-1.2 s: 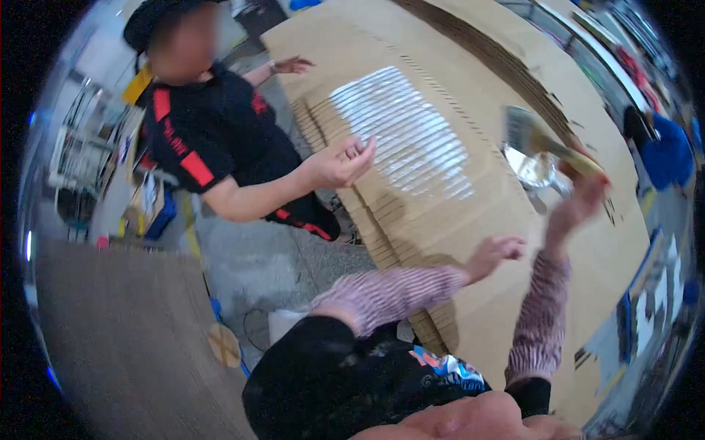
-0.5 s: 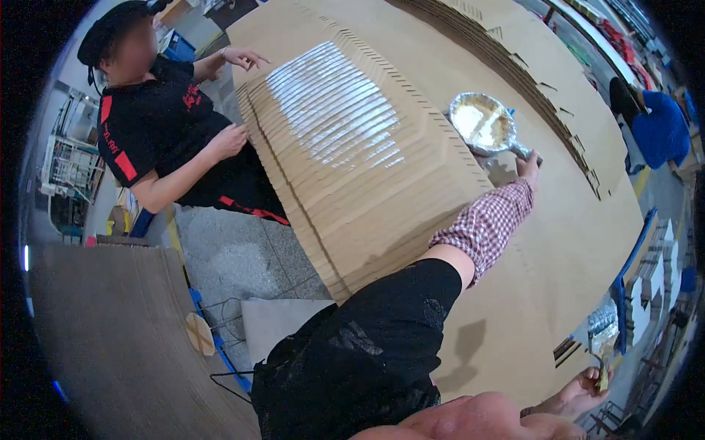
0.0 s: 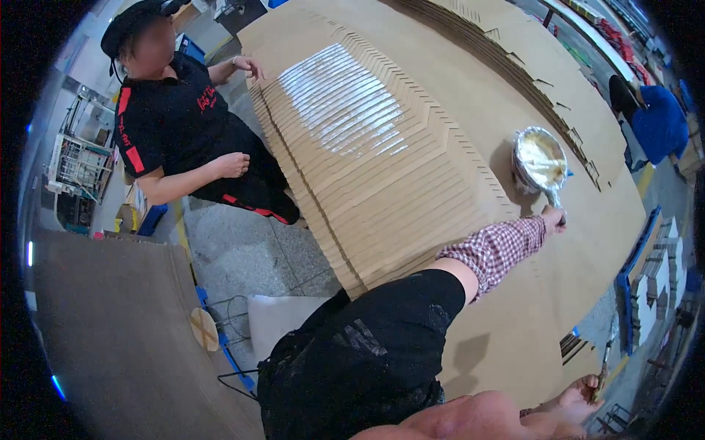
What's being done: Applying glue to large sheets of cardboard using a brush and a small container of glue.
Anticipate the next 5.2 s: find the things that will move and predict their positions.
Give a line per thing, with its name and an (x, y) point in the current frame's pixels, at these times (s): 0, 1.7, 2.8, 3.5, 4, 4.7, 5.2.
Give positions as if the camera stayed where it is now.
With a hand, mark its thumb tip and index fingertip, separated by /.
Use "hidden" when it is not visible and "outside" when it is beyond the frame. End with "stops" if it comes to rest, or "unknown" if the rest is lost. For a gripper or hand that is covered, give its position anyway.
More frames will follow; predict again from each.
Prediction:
wide paintbrush with red-tipped handle: (605, 363) (299, 65) (303, 64) (356, 70) (382, 102) (572, 150) (572, 146)
left hand: (564, 209)/(561, 211) (290, 105)/(279, 99) stops
right hand: (602, 396)/(606, 377) (299, 52)/(309, 56) (300, 53)/(309, 56) (358, 59)/(363, 66) (386, 96)/(389, 100) (574, 148)/(576, 145) (575, 142)/(574, 139)

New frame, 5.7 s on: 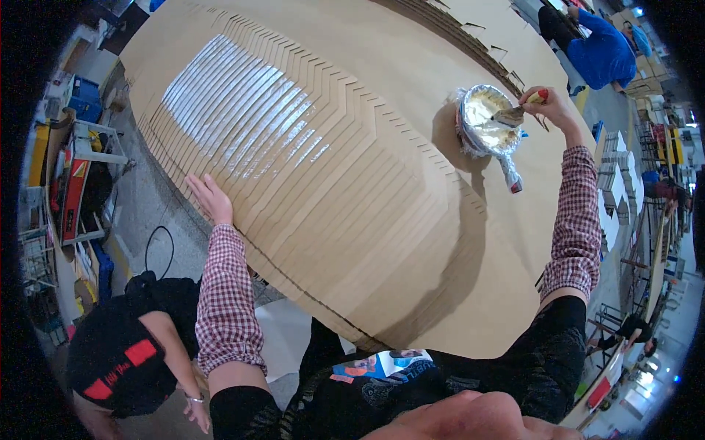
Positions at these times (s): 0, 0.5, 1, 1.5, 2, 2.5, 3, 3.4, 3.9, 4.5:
wide paintbrush with red-tipped handle: (520, 110) (548, 104) (348, 166) (436, 277) (395, 199) (268, 138) (259, 117) (265, 115) (225, 125) (289, 196)
left hand: (207, 176)/(189, 175) (208, 176)/(191, 174) (220, 180)/(205, 176) (235, 176)/(215, 172) unknown
right hand: (524, 106)/(523, 103) (561, 107)/(558, 105) (362, 157)/(360, 160) (437, 260)/(441, 268) (406, 189)/(410, 197) (269, 133)/(278, 137) (260, 113)/(273, 119) (257, 98)/(274, 108) (221, 119)/(235, 123) (283, 188)/(295, 187)

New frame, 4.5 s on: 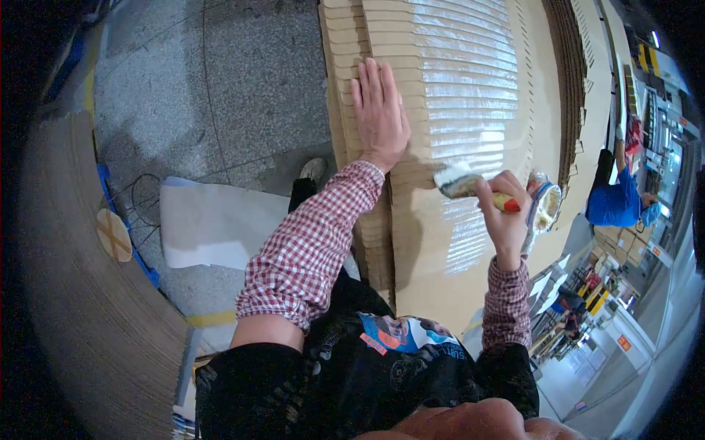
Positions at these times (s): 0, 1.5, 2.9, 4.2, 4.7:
wide paintbrush with red-tipped handle: (476, 188) (482, 150) (506, 172) (526, 140) (531, 91)
left hand: (400, 96)/(385, 64) (396, 123)/(385, 90) (368, 75)/(342, 46) (366, 61)/(351, 34) (373, 65)/(359, 39)
right hand: (480, 179)/(487, 188) (499, 152)/(489, 153) (518, 161)/(513, 169) (542, 135)/(534, 140) (550, 92)/(540, 96)

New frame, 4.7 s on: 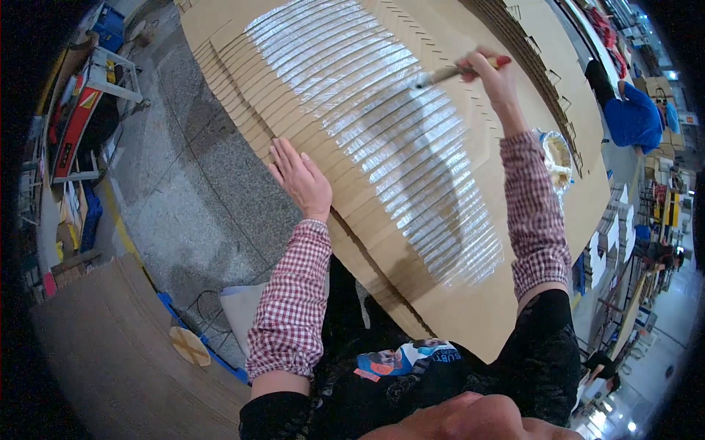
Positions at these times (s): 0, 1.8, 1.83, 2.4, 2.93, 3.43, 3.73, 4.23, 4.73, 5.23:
wide paintbrush with red-tipped handle: (455, 71) (490, 118) (491, 127) (514, 207) (501, 206) (475, 178) (456, 133) (461, 93) (452, 64) (471, 100)
right hand: (471, 58)/(467, 69) (507, 108)/(497, 118) (509, 120)/(500, 130) (525, 198)/(518, 208) (514, 189)/(506, 199) (486, 174)/(480, 182) (461, 113)/(457, 132) (475, 74)/(469, 88) (472, 47)/(463, 57) (464, 62)/(463, 80)

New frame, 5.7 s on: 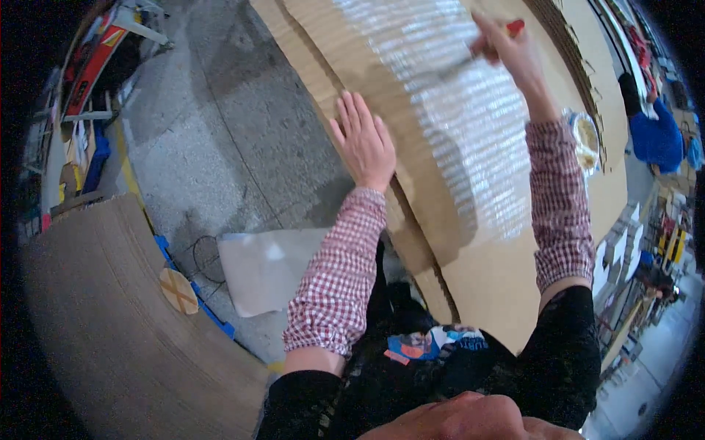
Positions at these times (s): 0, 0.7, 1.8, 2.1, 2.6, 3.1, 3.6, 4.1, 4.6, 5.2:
wide paintbrush with red-tipped handle: (476, 55) (488, 191) (535, 137) (544, 182) (555, 153) (630, 253) (596, 309) (604, 239) (592, 227) (604, 234)
plastic-lined glue pot with handle: (583, 143) (583, 143) (583, 143) (583, 143) (583, 143) (583, 143) (579, 164) (580, 221) stops
left hand: (378, 116)/(354, 93) (419, 187)/(398, 162) (415, 184)/(394, 160) (409, 189)/(387, 163) unknown
right hand: (474, 17)/(476, 41) (494, 189)/(494, 189) (549, 127)/(539, 135) (558, 158)/(549, 167) (572, 144)/(561, 151) (634, 277)/(632, 266) (600, 326)/(601, 320) (612, 236)/(610, 235) (593, 223)/(593, 224) (611, 229)/(611, 230)

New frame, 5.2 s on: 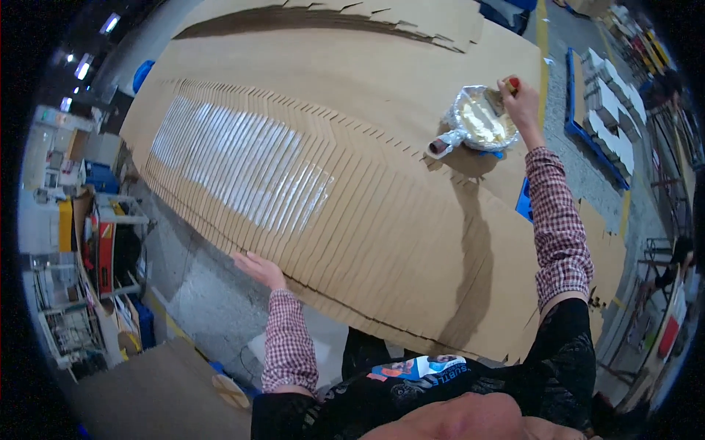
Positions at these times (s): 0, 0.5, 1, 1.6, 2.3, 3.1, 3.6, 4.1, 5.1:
wide paintbrush with red-tipped handle: (501, 96) (532, 100) (346, 194) (333, 176) (369, 178) (371, 231) (327, 215) (343, 231) (299, 198)
left hand: (249, 254)/(234, 253) (257, 244)/(241, 242) (285, 229)/(263, 229) (284, 229)/(261, 231) unknown
right hand: (498, 82)/(505, 83) (550, 93)/(543, 94) (351, 186)/(352, 188) (330, 169)/(338, 172) (372, 168)/(379, 174) (358, 226)/(372, 222) (317, 207)/(328, 206) (339, 229)/(347, 228) (290, 190)/(303, 194)

